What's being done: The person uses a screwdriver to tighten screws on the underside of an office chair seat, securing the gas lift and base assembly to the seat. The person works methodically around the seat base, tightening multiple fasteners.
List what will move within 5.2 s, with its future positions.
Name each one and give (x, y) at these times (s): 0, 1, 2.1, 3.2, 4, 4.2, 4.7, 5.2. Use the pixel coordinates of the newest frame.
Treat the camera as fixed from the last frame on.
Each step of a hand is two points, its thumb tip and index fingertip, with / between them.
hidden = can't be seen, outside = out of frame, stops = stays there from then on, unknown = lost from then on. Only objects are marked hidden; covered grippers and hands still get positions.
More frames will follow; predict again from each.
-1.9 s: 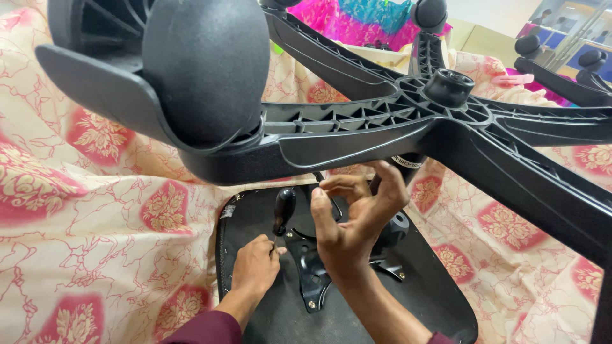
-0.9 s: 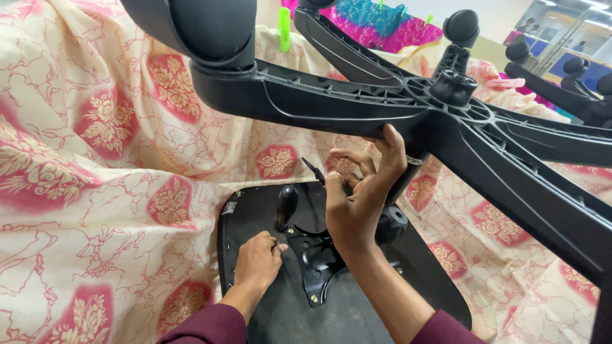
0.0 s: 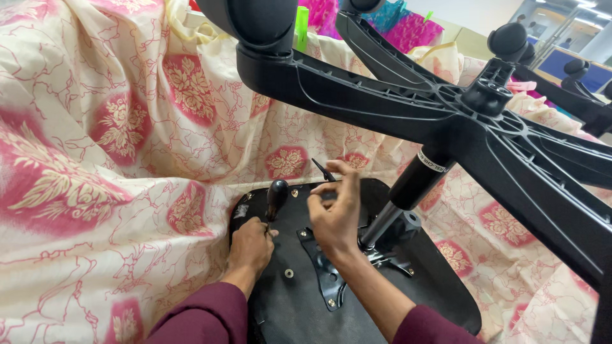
black-handled screwdriver: (274, 205) (270, 165) (266, 158) (267, 157) (271, 161) (273, 161) (267, 157) (270, 161)
left hand: (274, 228)/(268, 233) (249, 212)/(243, 199) (275, 250)/(256, 226) (275, 248)/(264, 228) (270, 250)/(264, 237) stops
right hand: (315, 195)/(331, 160) (275, 156)/(277, 131) (274, 150)/(269, 125) (272, 150)/(268, 128) (261, 147)/(276, 126) (254, 156)/(277, 142) (267, 155)/(284, 111) (278, 154)/(272, 121)

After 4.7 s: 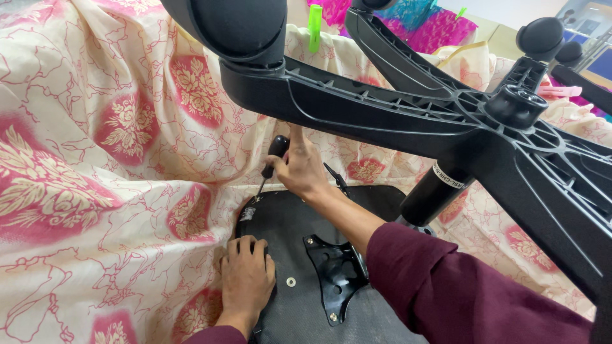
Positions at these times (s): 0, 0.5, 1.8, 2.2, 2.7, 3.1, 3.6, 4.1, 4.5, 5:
right hand: (273, 160)/(293, 115) (284, 159)/(279, 125) (264, 153)/(284, 143) (276, 144)/(273, 127) (267, 147)/(282, 134) (264, 149)/(275, 130) (265, 147)/(285, 129) (270, 143)/(265, 119) (253, 146)/(273, 130) (260, 146)/(274, 131)

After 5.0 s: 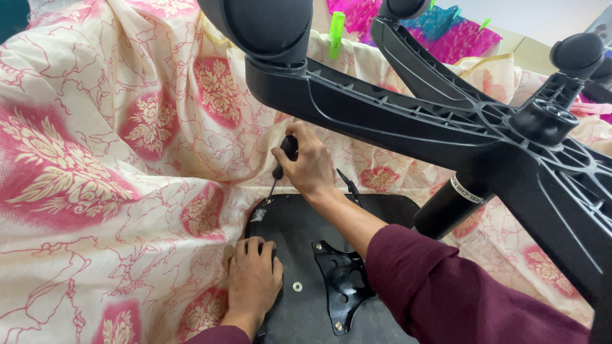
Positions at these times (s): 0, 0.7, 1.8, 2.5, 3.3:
right hand: (275, 150)/(289, 135) (274, 151)/(291, 138) (277, 159)/(279, 132) (272, 152)/(276, 129) (278, 155)/(282, 131)

